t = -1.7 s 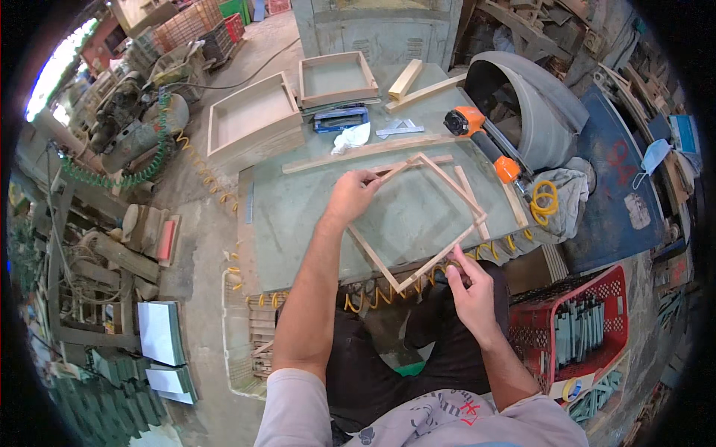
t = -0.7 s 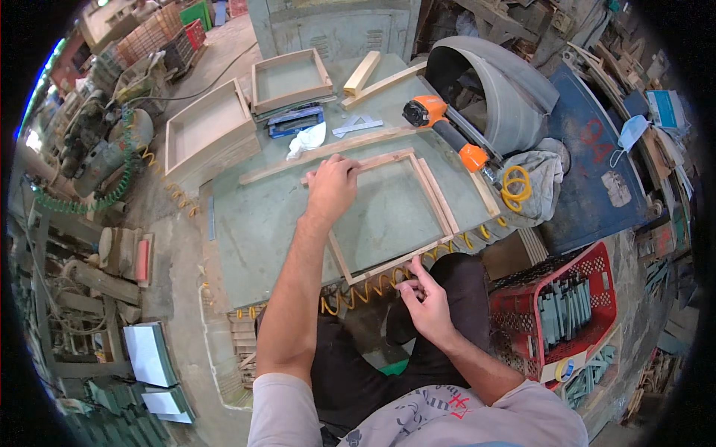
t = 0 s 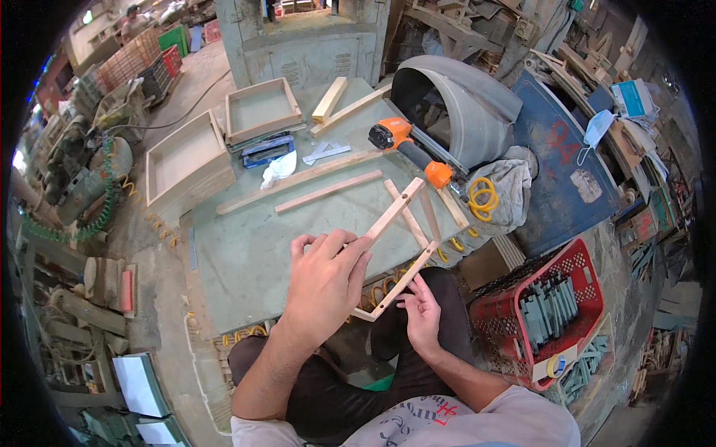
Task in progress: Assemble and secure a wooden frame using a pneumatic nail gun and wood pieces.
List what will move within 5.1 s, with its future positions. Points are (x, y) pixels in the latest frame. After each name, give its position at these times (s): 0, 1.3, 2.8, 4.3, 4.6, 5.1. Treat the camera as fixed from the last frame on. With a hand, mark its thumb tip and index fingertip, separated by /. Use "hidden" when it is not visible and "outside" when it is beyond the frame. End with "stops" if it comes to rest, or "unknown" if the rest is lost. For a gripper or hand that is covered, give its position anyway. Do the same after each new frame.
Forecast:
thin rectangular wooden frame: (386, 250) (363, 237) (263, 101) (264, 104) stops
left hand: (362, 256)/(367, 242) (330, 202)/(329, 200) (221, 113)/(228, 110) (230, 116)/(228, 113) (227, 117)/(228, 116) (226, 118)/(226, 120)
right hand: (407, 296)/(415, 272) (390, 297)/(397, 268) (299, 91)/(296, 89) stops

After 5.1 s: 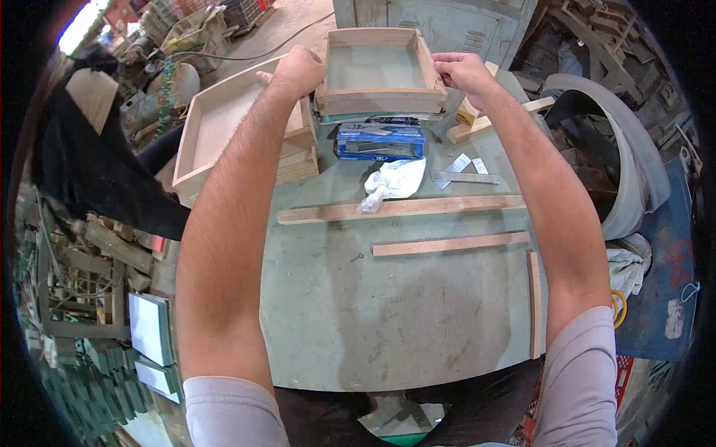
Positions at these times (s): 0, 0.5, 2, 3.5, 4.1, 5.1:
thin rectangular wooden frame: (376, 64) (380, 64) (442, 261) (445, 313) (471, 304) (472, 318)
left hand: (322, 68)/(321, 70) (322, 68)/(320, 69) (334, 251)/(329, 230) (428, 254)/(417, 242) (441, 233)/(435, 221) (398, 360)/(400, 340)
right hand: (432, 64)/(427, 60) (433, 64)/(429, 61) (510, 303)/(516, 269) (437, 406)/(447, 385) (437, 388)/(459, 357) (510, 368)/(526, 345)

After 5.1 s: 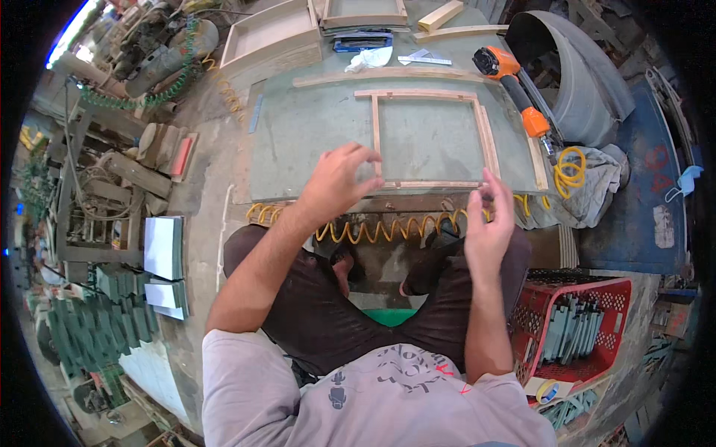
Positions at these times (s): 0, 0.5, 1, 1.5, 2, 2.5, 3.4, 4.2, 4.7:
orange pneumatic nail gun: (515, 89) (515, 89) (515, 89) (519, 85) (510, 87) (520, 96) (522, 256) (509, 246) (511, 244)
left hand: (375, 179)/(376, 161) (380, 191)/(382, 178) (382, 142)/(378, 122) (380, 129)/(375, 108) (366, 110)/(353, 90) (375, 110)/(367, 93) (479, 190)/(484, 182) stops
right hand: (476, 195)/(485, 171) (452, 192)/(451, 176) (485, 148)/(486, 133) (522, 103)/(535, 80) (501, 102)/(516, 83) (521, 116)/(529, 94) (535, 272)/(526, 243) (530, 263)/(518, 232) (528, 260)/(518, 230)

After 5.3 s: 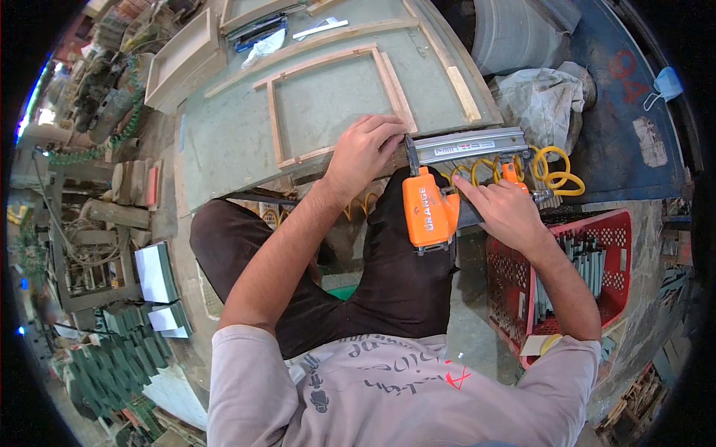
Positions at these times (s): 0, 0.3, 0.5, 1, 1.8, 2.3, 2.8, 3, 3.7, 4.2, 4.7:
orange pneumatic nail gun: (455, 192) (455, 192) (455, 193) (455, 192) (461, 210) (445, 242) (438, 238) (419, 231) (363, 207) stops
left hand: (397, 140)/(402, 129) (398, 140)/(401, 129) (398, 140)/(401, 129) (397, 140)/(402, 129) (394, 136)/(401, 126) (384, 89)/(380, 76) (361, 89)/(357, 74) (299, 139)/(295, 123) (299, 169)/(299, 155) (299, 167)/(298, 152) (301, 162)/(299, 146)
right hand: (486, 208)/(459, 175) (486, 208)/(458, 175) (482, 207)/(459, 175) (482, 207)/(458, 175) (490, 229)/(465, 194) (464, 264)/(446, 228) (459, 266)/(437, 227) (445, 258)/(416, 221) (395, 236)/(356, 198) (396, 234)/(355, 194) (393, 233)/(355, 192)

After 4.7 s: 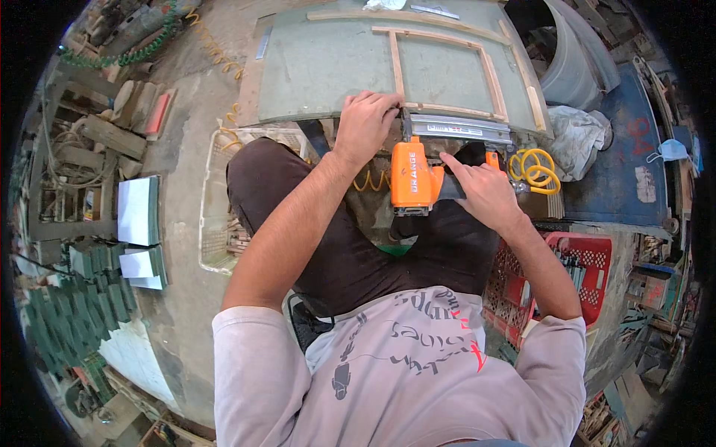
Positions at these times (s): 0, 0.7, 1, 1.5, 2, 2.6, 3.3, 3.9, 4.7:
thin rectangular wooden frame: (445, 73) (446, 72) (446, 72) (446, 72) (446, 72) (445, 71) (444, 72) (434, 73) outside
orange pneumatic nail gun: (442, 164) (443, 164) (443, 164) (443, 164) (443, 164) (441, 164) (473, 211) (463, 204) (465, 224)
left hand: (395, 112)/(399, 98) (396, 111)/(399, 99) (395, 111)/(400, 99) (395, 110)/(398, 100) (393, 109)/(397, 98) (390, 109)/(398, 99) (398, 110)/(403, 91) (422, 114)/(425, 109) outside
right hand: (459, 199)/(445, 153) (459, 200)/(445, 153) (459, 200)/(446, 154) (459, 200)/(446, 154) (459, 199)/(445, 154) (459, 196)/(445, 153) (482, 247)/(478, 200) (478, 242)/(475, 201) (475, 257)/(471, 214)

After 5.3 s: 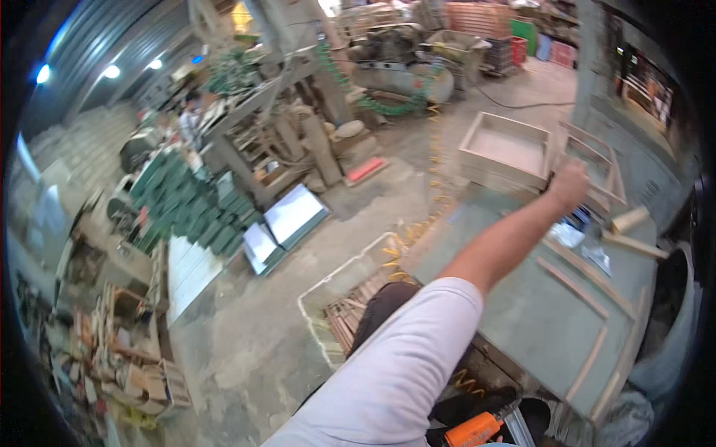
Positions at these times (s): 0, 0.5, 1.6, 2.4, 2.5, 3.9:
thin rectangular wooden frame: (591, 165) (591, 143) (586, 200) (601, 162) (599, 160) (582, 169)
orange pneumatic nail gun: (492, 429) (549, 413) (597, 334) stops
left hand: (586, 195)/(586, 193) (586, 177)/(587, 176) (575, 288)/(582, 269) (501, 290)/(505, 268) (499, 294)/(504, 271) (299, 402)/(293, 403)
right hand: outside/(491, 441) outside/(544, 441) (600, 275)/(600, 268) (630, 189)/(628, 192) (628, 184)/(625, 188) (567, 363)/(566, 356)

